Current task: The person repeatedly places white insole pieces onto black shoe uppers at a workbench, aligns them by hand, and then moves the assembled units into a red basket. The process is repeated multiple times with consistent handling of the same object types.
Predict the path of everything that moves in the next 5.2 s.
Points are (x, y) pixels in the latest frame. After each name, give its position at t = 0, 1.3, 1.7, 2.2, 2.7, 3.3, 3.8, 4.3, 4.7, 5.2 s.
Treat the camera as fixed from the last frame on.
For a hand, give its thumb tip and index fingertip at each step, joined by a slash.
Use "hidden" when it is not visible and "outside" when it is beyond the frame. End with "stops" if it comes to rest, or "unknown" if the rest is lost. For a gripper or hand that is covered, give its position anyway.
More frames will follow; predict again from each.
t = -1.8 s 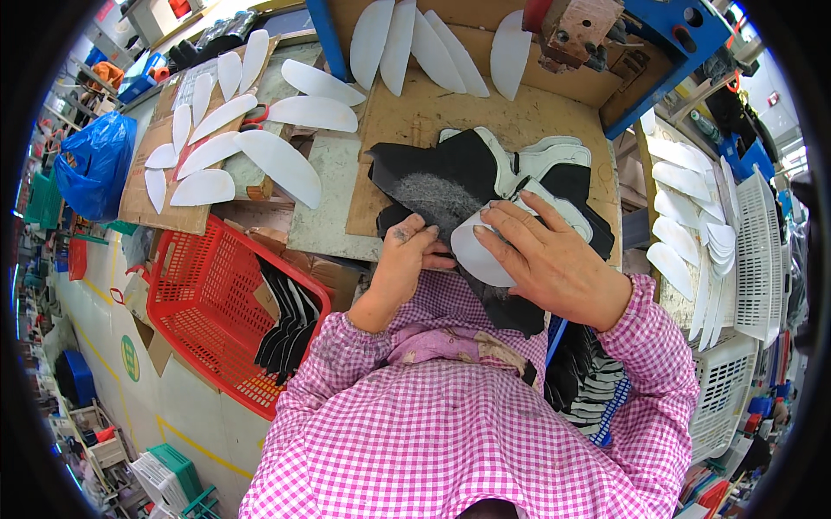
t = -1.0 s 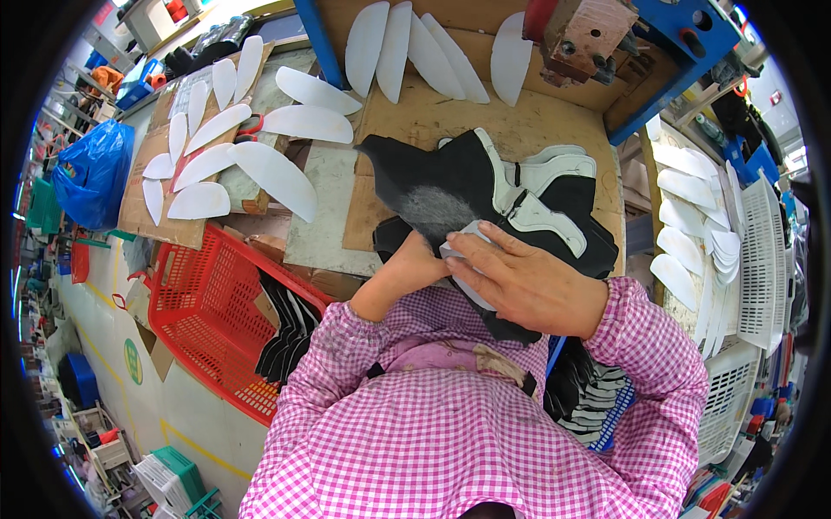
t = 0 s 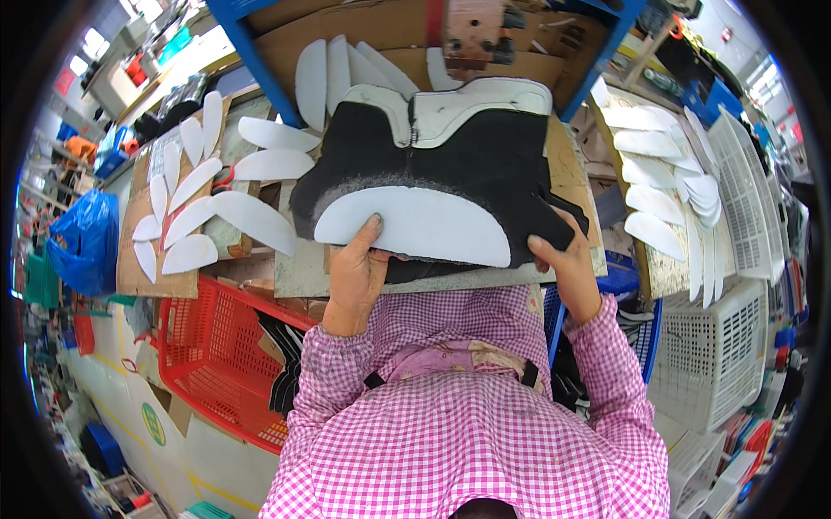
black shoe upper with white collar: (415, 175) (414, 231) (412, 233) (428, 234) (480, 225) (379, 226) (445, 225) (429, 228) (402, 224) (398, 232)
white half-moon insole piece: (413, 224) (424, 261) (425, 262) (461, 250) (436, 257) (398, 268) (472, 257) (435, 264) (421, 265) (415, 271)
left hand: (372, 216)/(374, 199) (406, 272)/(412, 269) (381, 273)/(374, 264) (427, 295)/(422, 250) (475, 291)/(471, 282) (325, 284)/(330, 275) (398, 319)/(414, 294) (387, 286)/(393, 255) (377, 284)/(372, 268) (380, 282)/(366, 264)
right hand: (531, 240)/(541, 215) (425, 287)/(411, 246) (423, 306)/(412, 255) (431, 304)/(424, 254) (468, 316)/(464, 287) (442, 318)/(431, 272) (498, 257)/(491, 240) (453, 283)/(462, 249) (473, 267)/(469, 244) (447, 287)/(452, 261)

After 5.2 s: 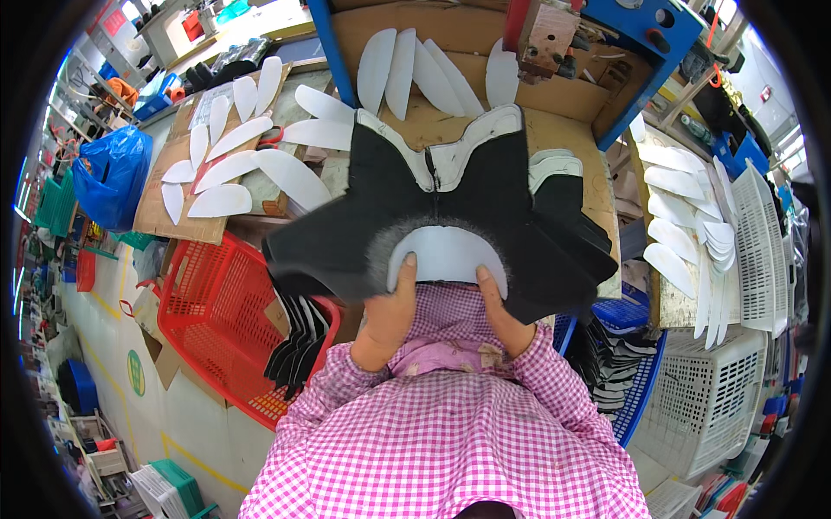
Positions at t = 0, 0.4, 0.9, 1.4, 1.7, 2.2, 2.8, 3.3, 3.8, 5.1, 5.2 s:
black shoe upper with white collar: (438, 215) (421, 226) (415, 223) (266, 378) (222, 340) (305, 350) hidden hidden hidden hidden hidden
white half-moon insole piece: (447, 256) (434, 264) (429, 258) hidden hidden hidden hidden hidden hidden hidden hidden
black shoe upper with white collar: (561, 208) (561, 208) (561, 208) (561, 208) (561, 208) (561, 208) (495, 206) (444, 234) (418, 202) (479, 121) (501, 132)
left hand: (412, 258)/(402, 240) (417, 287)/(400, 256) (371, 324)/(364, 298) (196, 363)/(217, 336) (183, 360)/(189, 346) (287, 339)/(289, 334) (366, 296)/(371, 264) (493, 255)/(504, 254) (355, 227)/(369, 205) (344, 159)/(364, 142) (380, 170)/(395, 157)
right hand: (474, 277)/(482, 254) (456, 282)/(459, 242) (466, 255)/(465, 236) (318, 352)/(261, 358) (353, 361)/(295, 318) (418, 329)/(385, 291) (456, 239)/(453, 221) (522, 244)/(488, 211) (581, 240)/(547, 209) (606, 164)/(599, 156) (620, 178)/(613, 171)

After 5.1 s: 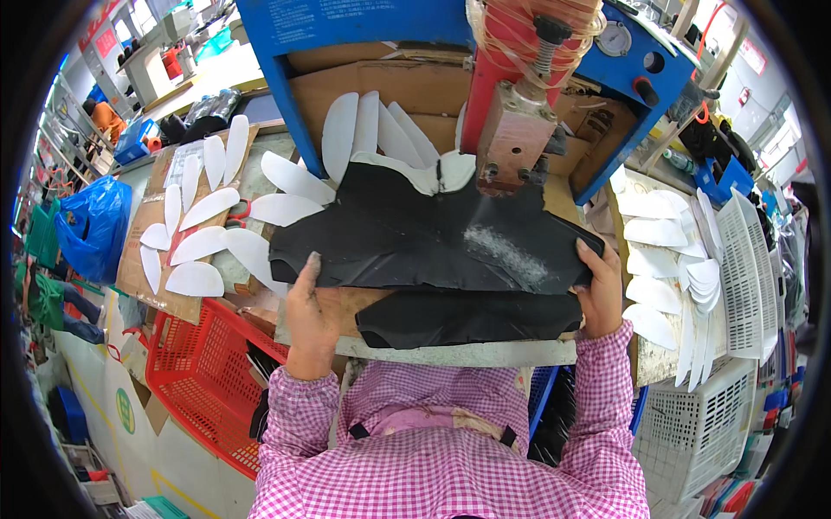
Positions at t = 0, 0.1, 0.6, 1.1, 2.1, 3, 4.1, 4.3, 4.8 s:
black shoe upper with white collar: (435, 236) (458, 241) (532, 244) (495, 236) (386, 194) (439, 301) (455, 305) stops
white half-moon insole piece: (461, 127) (461, 127) (461, 127) (461, 127) (461, 127) (461, 127) (538, 200) (544, 209) (549, 207)
left hand: (305, 256)/(325, 235) (342, 267)/(358, 250) (440, 234)/(440, 220) (391, 229)/(390, 210) (260, 196)/(266, 182) (334, 313)/(350, 310) (433, 278)/(436, 258) (427, 280)/(432, 263) (535, 234)/(523, 198)
right hand: (581, 239)/(575, 228) (596, 252)/(589, 242) (646, 286)/(645, 276) (628, 266)/(623, 256) (538, 219)/(532, 205) (555, 244)/(553, 234) (531, 179)/(519, 183) (534, 192)/(532, 195) (523, 183)/(517, 184)

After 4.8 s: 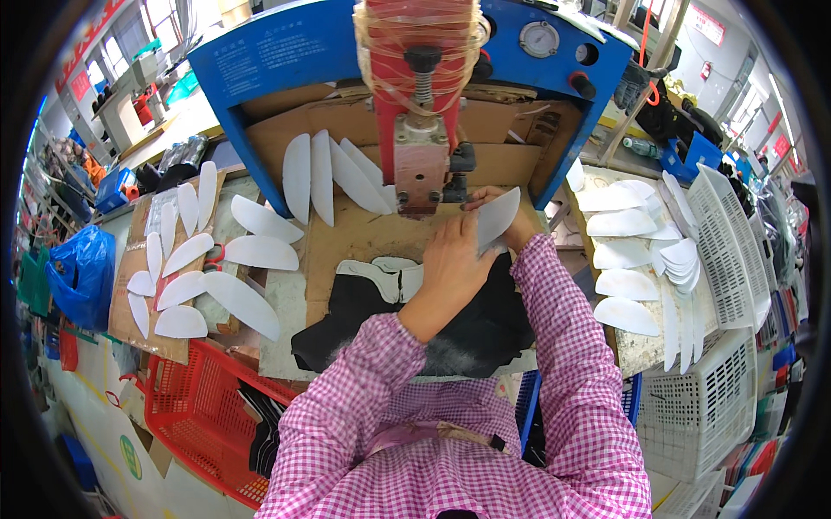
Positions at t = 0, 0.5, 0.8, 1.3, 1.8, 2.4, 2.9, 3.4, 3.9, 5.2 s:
black shoe upper with white collar: (435, 331) (435, 331) (435, 331) (435, 331) (435, 331) (435, 331) (435, 331) (435, 331) (409, 315) (408, 315)
white half-moon insole piece: (495, 218) (517, 217) (527, 213) (537, 313) (428, 353) (329, 397) (324, 501) (349, 420) (443, 353) (289, 427)
left hand: (490, 246)/(473, 213) (508, 249)/(501, 201) (515, 240)/(518, 186) (485, 302)/(478, 240) (387, 301)/(390, 255) (348, 293)/(382, 288) (396, 400)/(431, 378) (371, 375)/(396, 382) (376, 358)/(375, 349) (378, 344)/(382, 325)
right hand: (477, 197)/(471, 199) (481, 196)/(473, 198) (495, 190)/(488, 184) (575, 290)/(545, 297) (527, 327)/(516, 300) (474, 365)/(476, 343) (475, 447)/(426, 329) (508, 331)/(495, 268) (513, 312)/(498, 286) (452, 386)/(408, 382)

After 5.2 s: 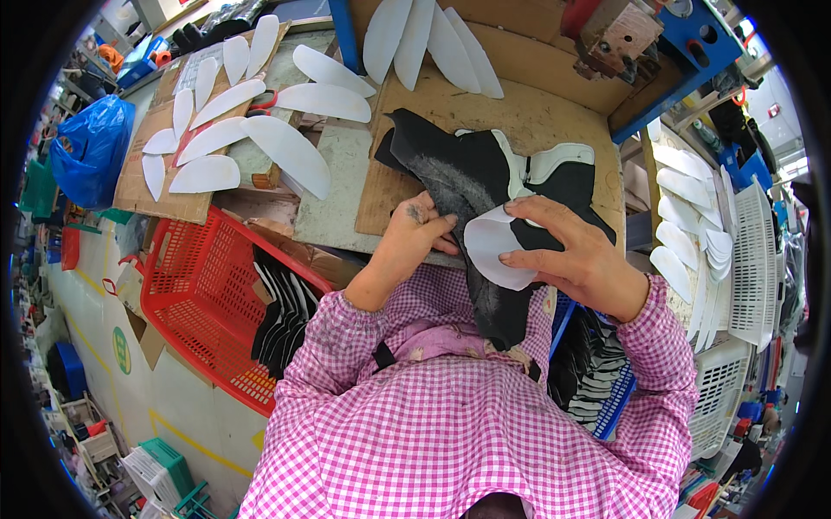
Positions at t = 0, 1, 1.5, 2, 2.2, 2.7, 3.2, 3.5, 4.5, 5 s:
black shoe upper with white collar: (474, 201) (477, 197) (477, 195) (480, 192) (481, 192) (480, 192) (440, 148) (460, 169) (440, 195) (438, 201)
white half-moon insole piece: (495, 249) (491, 246) (488, 255) (485, 260) (485, 258) (483, 259) (427, 188) (454, 210) (457, 224) (451, 230)
left hand: (453, 218)/(460, 199) (437, 222)/(456, 201) (466, 241)/(469, 216) (479, 235)/(481, 207) (478, 236)/(483, 207) (463, 209)/(469, 191) (395, 171)/(396, 153) (419, 193)/(414, 171) (428, 224)/(420, 213) (406, 231)/(393, 217)
right hand: (537, 278)/(505, 259) (537, 268)/(499, 238) (516, 279)/(477, 219) (514, 277)/(474, 220) (515, 257)/(477, 219) (514, 261)/(479, 220) (567, 250)/(598, 179) (540, 235)/(560, 191) (456, 244)/(444, 210) (460, 250)/(447, 215)

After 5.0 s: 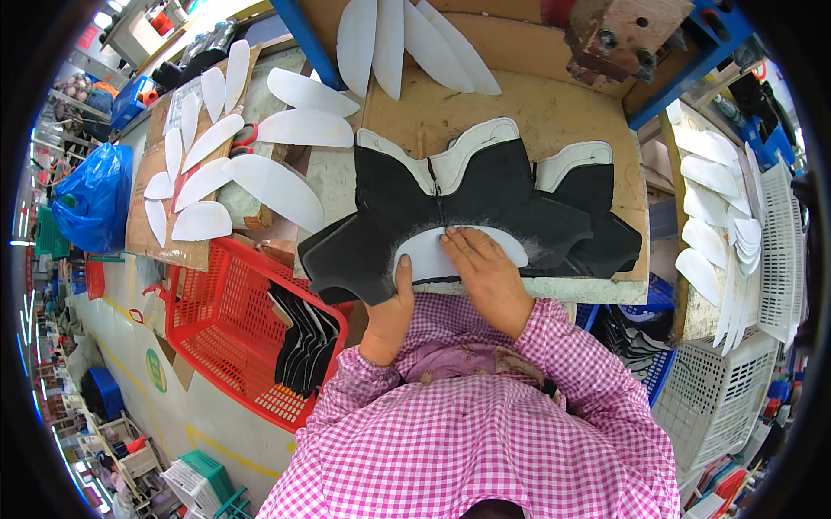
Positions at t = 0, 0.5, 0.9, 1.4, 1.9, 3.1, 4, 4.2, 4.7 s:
black shoe upper with white collar: (441, 217) (483, 211) (506, 212) (391, 163) (441, 197) (273, 401) (282, 364) stops
white half-moon insole piece: (454, 253) (439, 238) (424, 224) (403, 204) (456, 245) hidden hidden hidden hidden
black shoe upper with white collar: (582, 208) (582, 208) (582, 208) (582, 208) (582, 208) (582, 208) (582, 208) (520, 216) (525, 227)
left hand: (406, 259)/(392, 245) (458, 261)/(460, 213) (503, 250)/(508, 216) (331, 208)/(323, 196) (402, 286)/(399, 262) (216, 403)/(224, 379) (264, 330)/(260, 309) (300, 340)/(303, 306) (438, 318)/(439, 294)
right hand: (466, 272)/(448, 237) (469, 283)/(464, 258) (472, 284)/(482, 236) (497, 328)/(499, 279) (486, 249)/(481, 227) (330, 383)/(260, 368) (531, 226)/(536, 179) (545, 192)/(549, 139) (552, 198)/(560, 171)

